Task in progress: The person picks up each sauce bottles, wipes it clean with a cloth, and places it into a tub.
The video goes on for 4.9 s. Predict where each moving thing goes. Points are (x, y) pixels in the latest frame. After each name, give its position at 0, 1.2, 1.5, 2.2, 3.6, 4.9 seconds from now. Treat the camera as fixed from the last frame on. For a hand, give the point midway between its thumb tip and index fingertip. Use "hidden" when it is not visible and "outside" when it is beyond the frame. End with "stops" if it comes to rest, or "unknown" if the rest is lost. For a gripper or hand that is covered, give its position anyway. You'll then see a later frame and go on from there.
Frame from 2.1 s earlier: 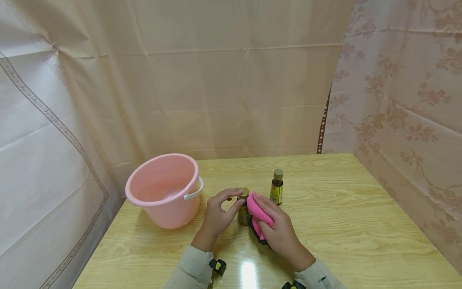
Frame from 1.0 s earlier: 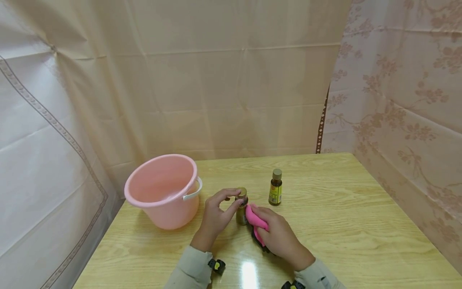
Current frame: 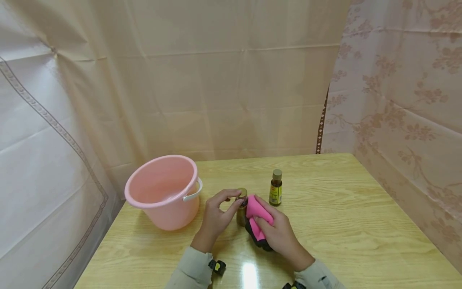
right hand: (255, 205) (253, 214) (254, 215) (253, 208) (251, 214) (252, 215)

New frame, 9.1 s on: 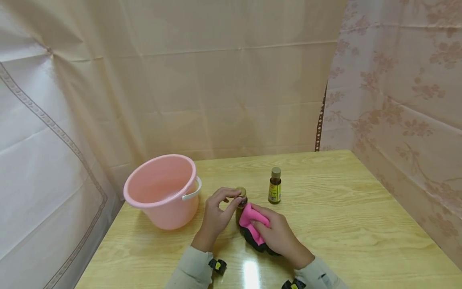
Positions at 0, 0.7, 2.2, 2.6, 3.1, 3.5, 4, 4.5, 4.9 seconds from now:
small brown sauce bottle with gold cap: (240, 206) (240, 202) (242, 202) (242, 196) (242, 196) (243, 203) (243, 203) (243, 201) (243, 198)

